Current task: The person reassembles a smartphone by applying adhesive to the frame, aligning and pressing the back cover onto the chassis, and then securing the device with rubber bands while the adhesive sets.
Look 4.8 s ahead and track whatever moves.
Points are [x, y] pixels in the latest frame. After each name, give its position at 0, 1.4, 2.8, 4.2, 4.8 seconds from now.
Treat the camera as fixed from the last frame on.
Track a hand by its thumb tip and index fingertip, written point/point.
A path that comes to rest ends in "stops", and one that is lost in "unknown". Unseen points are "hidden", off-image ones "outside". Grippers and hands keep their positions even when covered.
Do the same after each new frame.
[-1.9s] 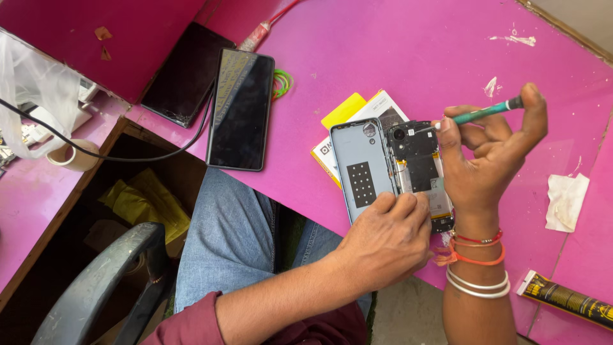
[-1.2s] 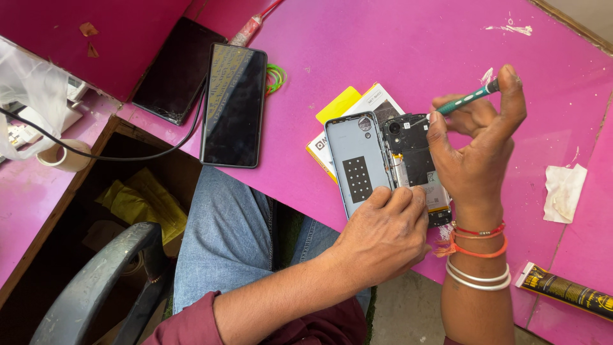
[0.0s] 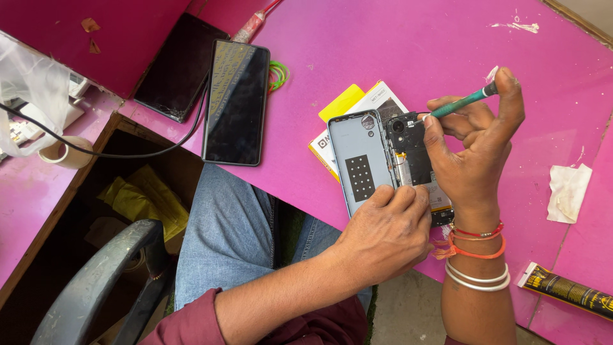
green precision screwdriver: [454, 105] [451, 96] [439, 101] [441, 126] [432, 126]
left hand: [419, 235]/[417, 210] [421, 238]/[415, 214] [432, 254]/[416, 210] [419, 235]/[417, 213] [416, 236]/[412, 218]
right hand: [431, 118]/[500, 84] [425, 106]/[501, 69] [416, 110]/[486, 68] [421, 135]/[489, 94] [407, 141]/[473, 98]

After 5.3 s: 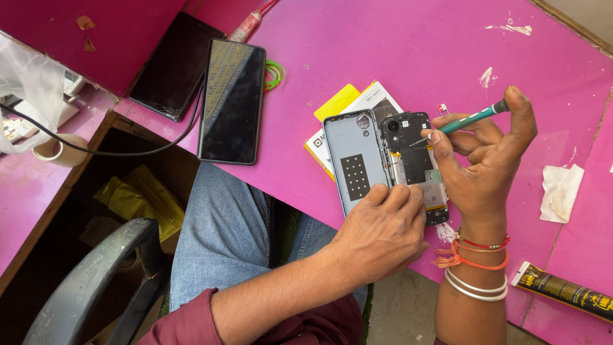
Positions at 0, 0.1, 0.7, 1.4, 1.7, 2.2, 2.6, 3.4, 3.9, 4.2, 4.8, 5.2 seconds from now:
green precision screwdriver: [457, 125] [456, 125] [480, 123] [480, 123] [479, 124] [478, 124] [486, 118] [465, 142] stops
left hand: [415, 234]/[409, 210] [419, 242]/[413, 207] [420, 248]/[412, 206] [420, 242]/[413, 207] [418, 238]/[410, 211] [418, 236]/[410, 211] [417, 248]/[412, 204] [335, 222]/[331, 202] [322, 224]/[316, 207] [326, 226]/[319, 208] stops
right hand: [434, 132]/[510, 98] [433, 132]/[507, 99] [456, 128]/[528, 102] [455, 127]/[528, 103] [455, 127]/[527, 103] [453, 127]/[527, 102] [463, 124]/[552, 89] [410, 224]/[448, 194] [396, 226]/[418, 202] stops

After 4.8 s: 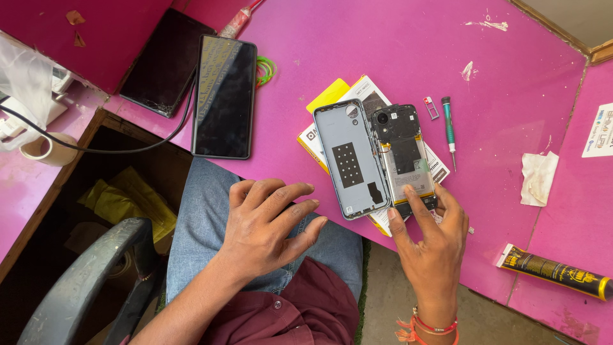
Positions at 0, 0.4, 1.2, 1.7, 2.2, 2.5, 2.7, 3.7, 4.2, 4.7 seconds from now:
black and yellow glue tube: [557, 272] [557, 272] [557, 272] [559, 269] [540, 284] [490, 274] [475, 246] [459, 227] [459, 226] [469, 219]
left hand: [322, 223]/[314, 206] [321, 223]/[313, 206] [232, 166]/[222, 156] [273, 198]/[264, 184] [372, 187]/[394, 172] [383, 188]/[387, 187] [381, 191]/[385, 190] [388, 191]/[383, 192] stops
right hand: [389, 215]/[407, 189] [389, 213]/[410, 191] [483, 260]/[494, 270] [518, 261]/[537, 278] [505, 312]/[545, 299] [539, 306]/[516, 285] [523, 271]/[493, 255] [488, 237]/[485, 241] [490, 227]/[484, 234] [513, 213]/[491, 226]

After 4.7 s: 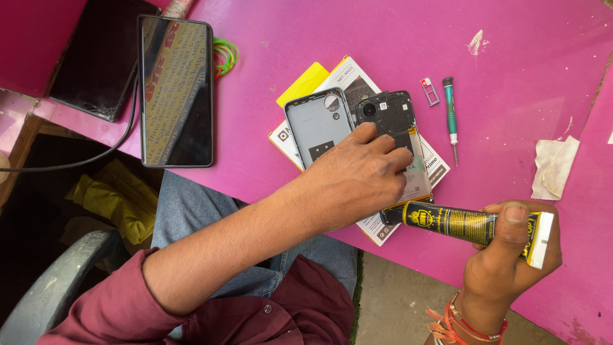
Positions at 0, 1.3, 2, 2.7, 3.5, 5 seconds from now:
black and yellow glue tube: [469, 225] [532, 229] [509, 223] [542, 236] [561, 256] [570, 249]
left hand: [383, 188]/[375, 189] [395, 188]/[382, 191] [398, 192]/[392, 192] [406, 196]/[395, 197] [358, 259]/[388, 234] [314, 268]/[314, 248]
right hand: [521, 210]/[495, 221] outside/[563, 242] [606, 232]/[533, 227] outside/[576, 248] [518, 240]/[559, 242] [378, 210]/[417, 184]

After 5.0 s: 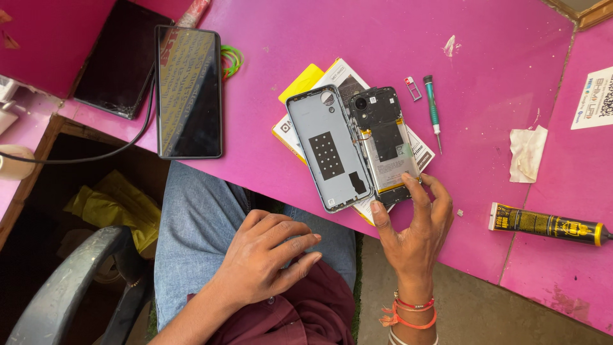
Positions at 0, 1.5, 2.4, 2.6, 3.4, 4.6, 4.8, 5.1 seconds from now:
black phone chassis with exposed battery: [386, 146] [389, 147] [390, 148] [389, 149] [389, 146] [381, 151] [389, 149] [397, 154]
blue phone back cover: [329, 149] [329, 149] [329, 149] [329, 149] [329, 149] [397, 143] [405, 146] [409, 152]
left hand: [316, 259]/[316, 239] [311, 252]/[311, 232] [312, 251]/[311, 232] [311, 250]/[310, 232] [301, 226]/[301, 214] [345, 205]/[353, 182] [369, 163]/[380, 135] [380, 160]/[392, 129]
right hand: [373, 203]/[408, 176] [393, 175]/[421, 167] [410, 174]/[422, 167] [412, 174]/[422, 166] [325, 209]/[352, 187] [383, 177]/[426, 138] [395, 180]/[428, 143] [400, 192]/[430, 154]

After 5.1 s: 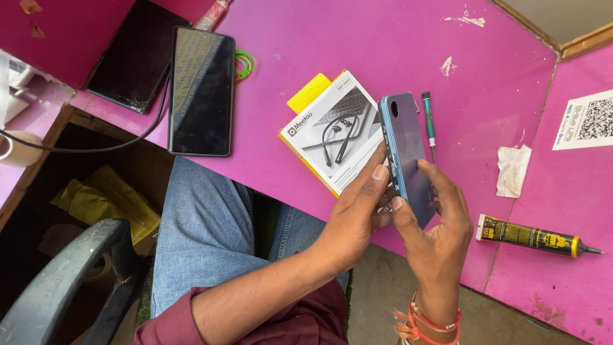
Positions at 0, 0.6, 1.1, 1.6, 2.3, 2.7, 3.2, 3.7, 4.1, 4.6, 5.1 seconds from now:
black phone chassis with exposed battery: [394, 164] [405, 176] [415, 189] [437, 165] [369, 190] [371, 195] [418, 198] [407, 195] [408, 195] [409, 197] [409, 212]
blue phone back cover: [409, 161] [404, 170] [420, 212] [438, 180] [369, 196] [371, 201] [417, 205] [406, 201] [407, 203] [408, 204] [408, 218]
left hand: [378, 168]/[389, 140] [384, 176]/[390, 148] [401, 215]/[414, 180] [378, 185]/[376, 160] [382, 214]/[373, 180] [379, 219]/[373, 185] [396, 217]/[401, 185] [386, 207]/[394, 183] [388, 209]/[397, 186] [389, 209]/[396, 189] [386, 223]/[389, 203]
right hand: [394, 200]/[424, 165] [394, 214]/[417, 182] [462, 166]/[457, 155] [524, 173]/[502, 166] [387, 201]/[393, 172] [397, 204]/[404, 187] [428, 211]/[452, 184] [405, 204]/[421, 187] [408, 205]/[422, 192] [407, 205]/[423, 195] [424, 234]/[455, 200]

